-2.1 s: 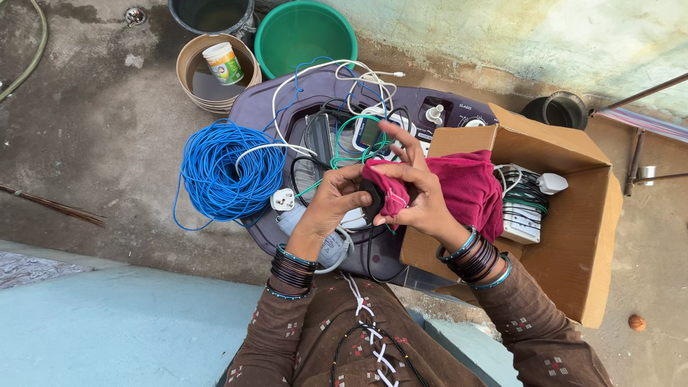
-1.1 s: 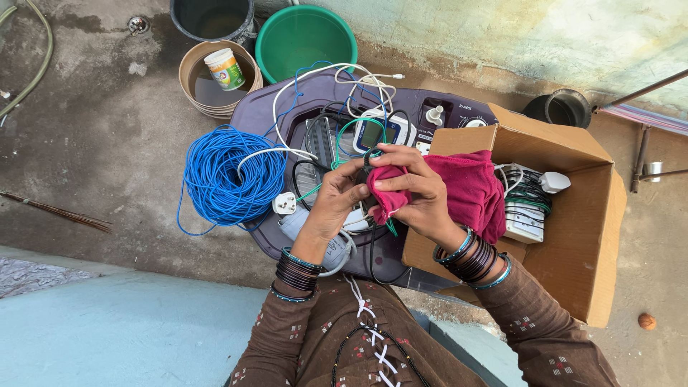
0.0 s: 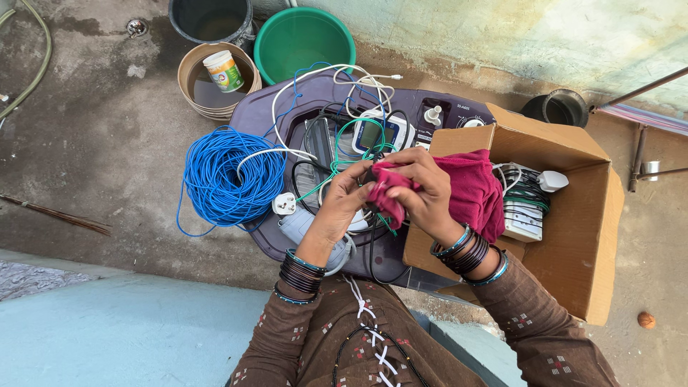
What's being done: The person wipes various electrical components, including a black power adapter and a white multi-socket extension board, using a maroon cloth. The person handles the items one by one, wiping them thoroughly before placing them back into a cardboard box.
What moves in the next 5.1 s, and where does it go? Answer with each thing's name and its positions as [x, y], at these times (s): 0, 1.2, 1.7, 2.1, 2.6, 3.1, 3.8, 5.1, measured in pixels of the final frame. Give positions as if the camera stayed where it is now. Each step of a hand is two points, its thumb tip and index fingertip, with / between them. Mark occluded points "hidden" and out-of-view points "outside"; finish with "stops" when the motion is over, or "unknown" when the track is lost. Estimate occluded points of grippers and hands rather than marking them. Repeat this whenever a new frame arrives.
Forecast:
black power adapter with cord: [368, 180] [372, 187] [377, 171] [376, 176] [371, 188] [368, 190] [363, 181] [232, 176]
maroon cloth: [460, 188] [463, 190] [461, 187] [466, 187] [471, 187] [470, 187] [473, 187] [442, 187]
left hand: [373, 182]/[380, 165] [381, 204]/[372, 156] [380, 195]/[372, 151] [382, 199]/[373, 154] [385, 202]/[377, 158] [386, 203]/[380, 158] [367, 195]/[367, 178] [191, 177]/[244, 169]
right hand: [384, 193]/[391, 174] [386, 170]/[389, 156] [374, 194]/[374, 181] [380, 187]/[376, 173] [388, 172]/[389, 158] [384, 182]/[384, 169] [401, 166]/[390, 154] [402, 164]/[410, 167]

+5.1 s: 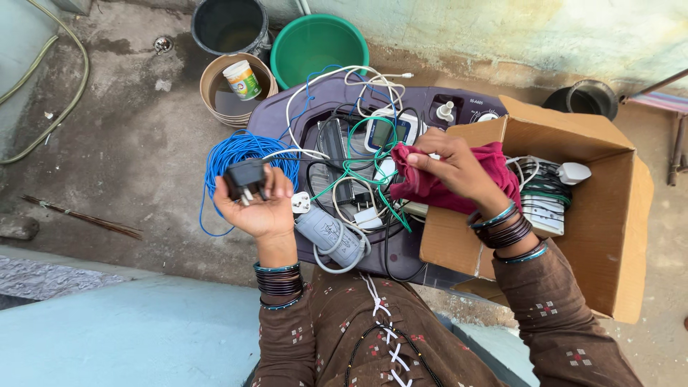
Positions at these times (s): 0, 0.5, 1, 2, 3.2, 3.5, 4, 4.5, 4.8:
black power adapter with cord: [246, 178] [282, 164] [357, 176] [341, 155] [320, 151] [350, 153] [275, 148] [366, 171] [363, 163]
maroon cloth: [451, 181] [454, 162] [455, 185] [462, 177] [469, 172] [469, 180] [450, 174] [443, 173] [476, 178]
left hand: [208, 182]/[257, 171] [256, 162]/[290, 158] [352, 169]/[360, 174] [319, 159]/[345, 142] [297, 153]/[330, 131] [326, 154]/[360, 144] [255, 157]/[293, 139] [339, 176]/[377, 143] [340, 171]/[376, 142]
right hand: [410, 160]/[418, 162] [512, 85]/[497, 94] [383, 172]/[381, 167] [396, 170]/[405, 175] [408, 159]/[403, 160] [396, 169]/[394, 166] [426, 150]/[435, 152] [447, 138]/[446, 146] [397, 166]/[393, 167]

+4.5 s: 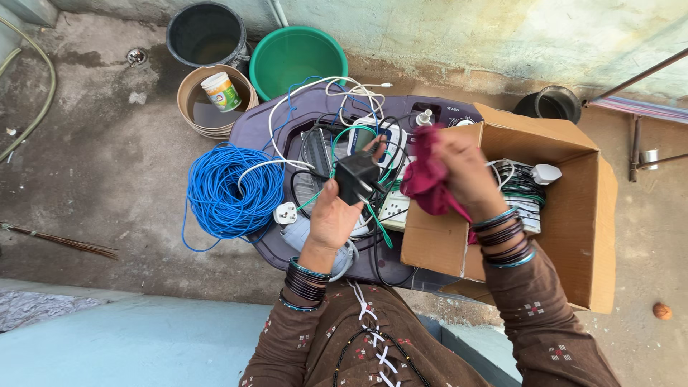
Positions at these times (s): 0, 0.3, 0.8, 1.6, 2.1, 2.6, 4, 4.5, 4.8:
black power adapter with cord: [357, 176] [353, 169] [340, 169] [335, 165] [312, 184] hidden [307, 180] hidden hidden
maroon cloth: [430, 177] [461, 182] [456, 183] [430, 181] [457, 180] [433, 181] [459, 183] [432, 182] [430, 182]
left hand: [331, 181]/[367, 150] [331, 177]/[365, 148] [321, 175]/[354, 150] [340, 168]/[324, 158] [363, 176]/[367, 168] [314, 166]/[315, 142] [362, 182]/[358, 179] [333, 171]/[335, 163] [316, 165]/[310, 146]
right hand: [433, 143]/[432, 152] [386, 172]/[381, 173] [380, 174]/[380, 180] [422, 136]/[419, 152] [384, 171]/[388, 176] [404, 158]/[404, 152] [371, 180]/[384, 175] [396, 167]/[405, 165] [407, 155]/[417, 151]

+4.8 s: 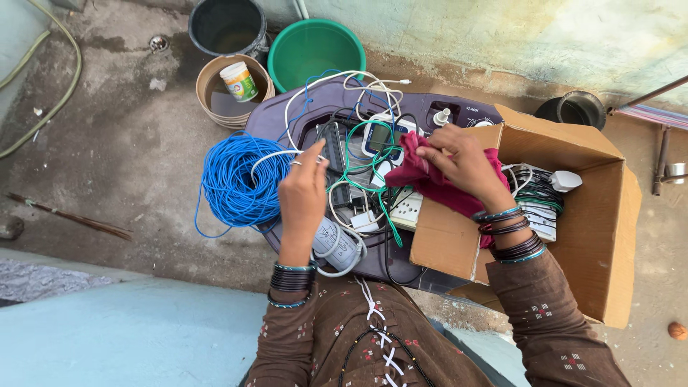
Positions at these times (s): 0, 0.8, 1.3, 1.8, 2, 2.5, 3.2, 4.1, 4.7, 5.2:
black power adapter with cord: hidden [306, 180] [308, 181] [311, 181] [301, 179] [311, 176] [322, 174] stops
maroon cloth: [441, 183] [460, 179] [447, 192] [467, 183] [462, 181] [429, 188] [453, 179] [459, 170] [457, 179] [457, 183]
left hand: [325, 161]/[321, 142] [337, 160]/[359, 162] [298, 162]/[323, 163] [364, 173]/[380, 168] [334, 161]/[353, 163] [302, 154]/[323, 155] [374, 152]/[395, 149] [340, 121]/[359, 126] [348, 120]/[366, 129] [377, 125]/[394, 134]
right hand: [418, 155]/[429, 151] [397, 178]/[405, 171] [410, 180]/[421, 176] [393, 189]/[389, 194] [385, 190]/[391, 200] [435, 164]/[433, 177] [421, 166]/[421, 171] [469, 116]/[458, 121] [433, 150]/[428, 155] [430, 143]/[423, 149]

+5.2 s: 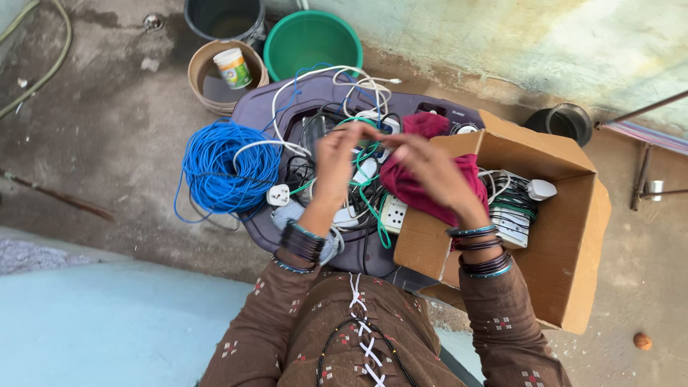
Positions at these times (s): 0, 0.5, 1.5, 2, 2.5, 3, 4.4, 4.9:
black power adapter with cord: [299, 171] [296, 172] [291, 173] [401, 181] [389, 169] [383, 185] [342, 159] [305, 135]
left hand: [356, 123]/[374, 133] [268, 141]/[279, 139] [328, 151]/[339, 155] [417, 198]/[406, 209] [353, 148]/[374, 144] [374, 166]/[375, 151] [351, 178]/[347, 139] [305, 150]/[293, 121]
right hand: [409, 144]/[403, 149] [647, 129]/[640, 114] [524, 118]/[516, 120] [398, 161]/[390, 171] [405, 181]/[397, 200] [419, 151]/[408, 172] [369, 175]/[374, 151] [397, 184]/[397, 179]

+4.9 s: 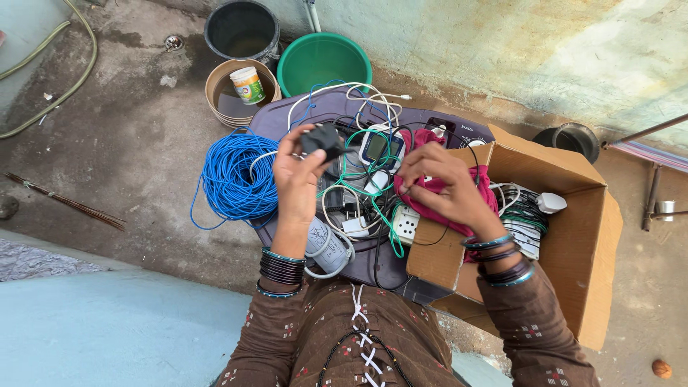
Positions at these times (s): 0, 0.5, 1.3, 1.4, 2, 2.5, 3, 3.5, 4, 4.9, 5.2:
black power adapter with cord: [321, 142] [321, 144] [406, 172] [399, 182] [395, 198] [397, 202] [407, 197] [400, 202] [396, 205] [395, 200] [395, 198]
left hand: [321, 156]/[310, 129] [324, 157]/[305, 129] [400, 179]/[397, 151] [401, 172]/[400, 146] [401, 168]/[403, 165] [413, 178]/[410, 170] [409, 172]/[413, 177] [406, 166]/[416, 169] [419, 185]/[403, 180] [397, 170]/[406, 137] [391, 169]/[397, 167]
right hand: [409, 190]/[409, 185] [418, 170]/[415, 149] [423, 168]/[413, 137] [424, 171]/[413, 141] [426, 177]/[426, 167] [423, 181]/[423, 172] [428, 164]/[431, 148] [419, 167]/[422, 146] [422, 180]/[416, 162] [422, 174]/[419, 160] [429, 163]/[431, 153]

